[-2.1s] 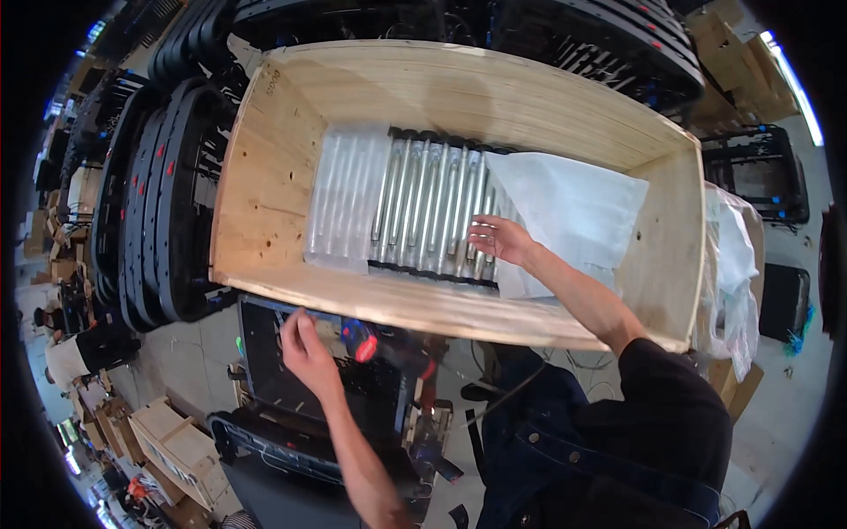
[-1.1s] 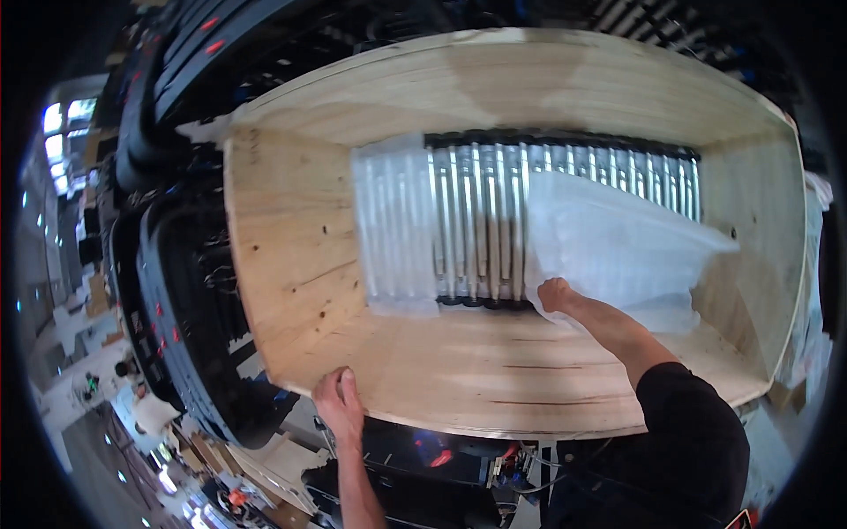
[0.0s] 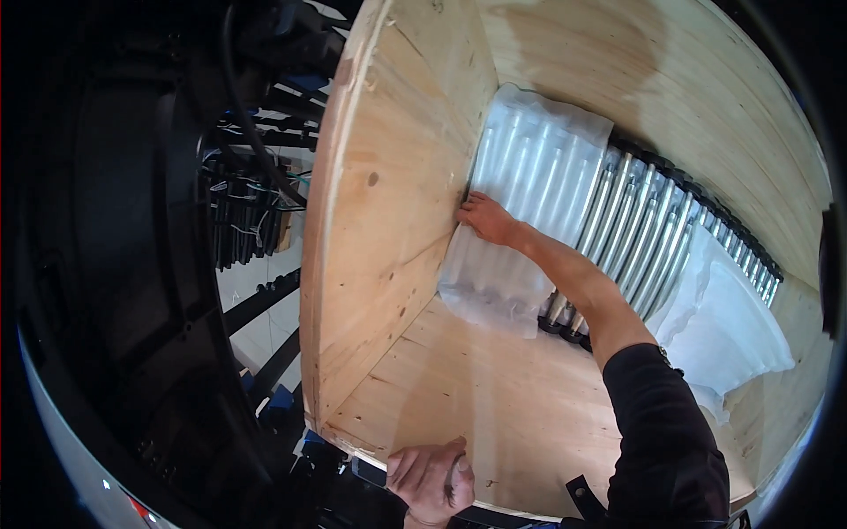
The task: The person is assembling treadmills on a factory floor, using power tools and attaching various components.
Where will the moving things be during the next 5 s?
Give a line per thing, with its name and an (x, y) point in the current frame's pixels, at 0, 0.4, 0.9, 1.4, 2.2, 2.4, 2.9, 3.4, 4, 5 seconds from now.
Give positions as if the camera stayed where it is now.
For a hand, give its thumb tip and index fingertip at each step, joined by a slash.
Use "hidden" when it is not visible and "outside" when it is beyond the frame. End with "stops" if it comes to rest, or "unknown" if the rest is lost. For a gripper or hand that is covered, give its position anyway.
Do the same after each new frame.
large white foam sheet: (715, 324) (715, 324) (731, 352) (688, 362) hidden hidden (799, 389) (776, 396) hidden hidden
small white foam sheet: (523, 209) (595, 281) (665, 321) (645, 379) hidden hidden hidden hidden hidden hidden
steel roller with black pulley: hidden hidden hidden hidden hidden hidden hidden hidden (784, 427) (742, 331)
left hand: (463, 456)/(457, 442) (433, 451)/(428, 435) (438, 432)/(424, 410) (509, 444)/(500, 409) unknown
right hand: (468, 222)/(461, 219) (580, 296)/(582, 282) (664, 328)/(702, 318) (667, 364)/(667, 343) unknown

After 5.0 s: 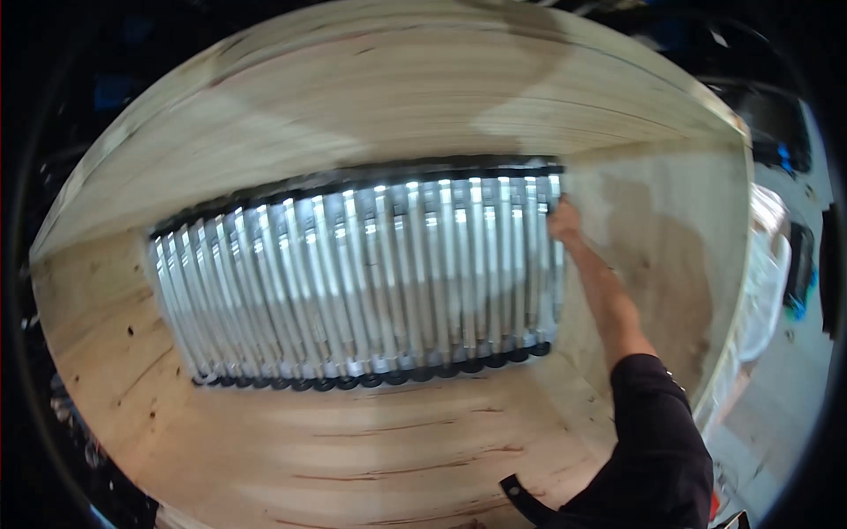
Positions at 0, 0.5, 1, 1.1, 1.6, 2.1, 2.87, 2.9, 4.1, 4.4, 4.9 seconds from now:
steel roller with black pulley: (553, 258) (540, 286) hidden hidden outside outside outside outside outside outside outside
black rubber drive belt: hidden hidden hidden hidden (261, 513) outside outside outside outside outside outside
left hand: (470, 522)/(465, 520) (483, 508)/(475, 509) unknown
right hand: (551, 213)/(556, 204) (539, 250)/(542, 238) unknown

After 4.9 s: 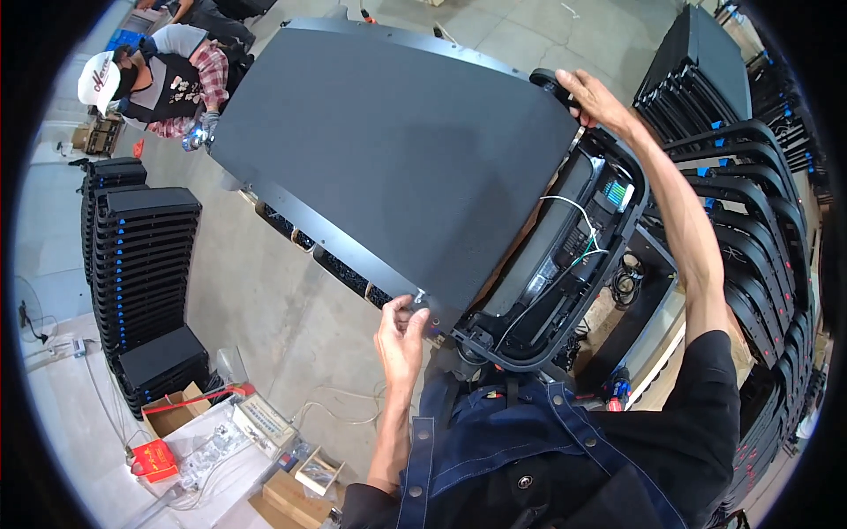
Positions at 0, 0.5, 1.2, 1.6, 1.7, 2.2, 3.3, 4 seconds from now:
steel roller with black pulley: (492, 192) (509, 207) (542, 228) (518, 229) (526, 226) (526, 222) (546, 233) (541, 228)
black rubber drive belt: (551, 83) (578, 105) (602, 131) stops
long black bolt: hidden hidden hidden hidden hidden hidden (525, 359) (497, 336)
left hand: (417, 311)/(413, 303) (430, 330)/(427, 330) (476, 344)/(467, 339) (457, 341)/(449, 340) (462, 339)/(455, 338) (461, 336)/(450, 333) (480, 327)/(493, 329) (464, 322)/(474, 320)
right hand: (561, 71)/(567, 89) (583, 99)/(597, 129) (614, 130)/(613, 148) (637, 208)/(634, 209) (600, 272)/(599, 273) (543, 320)/(543, 313) (524, 373)/(530, 369) (504, 345)/(504, 339)

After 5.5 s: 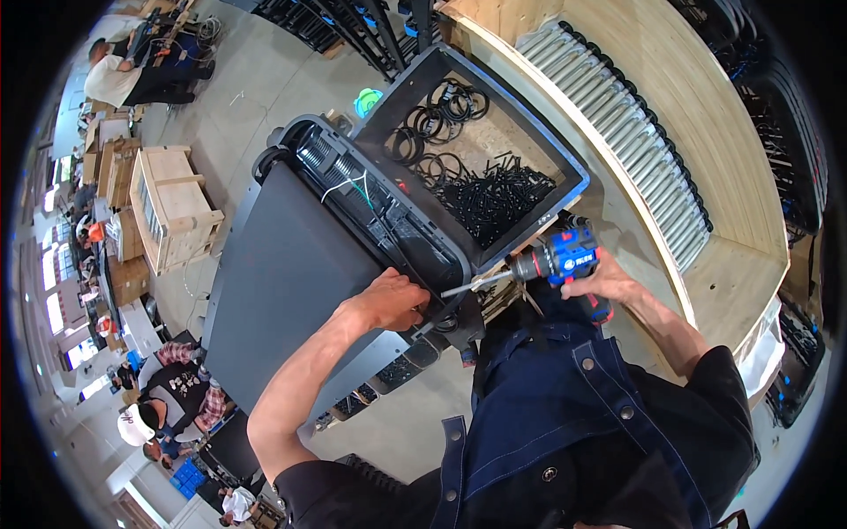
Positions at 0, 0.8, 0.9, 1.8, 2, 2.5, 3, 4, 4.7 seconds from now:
blue and red cordless drill: (562, 262) (550, 244) (547, 241) (531, 223) (530, 234) (502, 233) (578, 146) (473, 298) (473, 298)
black treadmill deck: (318, 271) (318, 271) (318, 271) (318, 271) (318, 271) (318, 271) (318, 271) (318, 271) (281, 422)
left hand: (416, 322)/(416, 314) (415, 321)/(415, 311) (415, 320)/(419, 306) (343, 329)/(321, 320) (341, 344)/(322, 335) (344, 334)/(324, 326) (344, 336)/(326, 328) (354, 395)/(318, 380) (256, 496)/(234, 503)
right hand: (566, 293)/(559, 265) (553, 275)/(542, 250) (550, 272)/(537, 245) (544, 262)/(522, 237) (545, 274)/(526, 249) (547, 245)/(529, 220) (581, 179)/(586, 153) (423, 374)/(423, 345) (339, 520)/(315, 466)

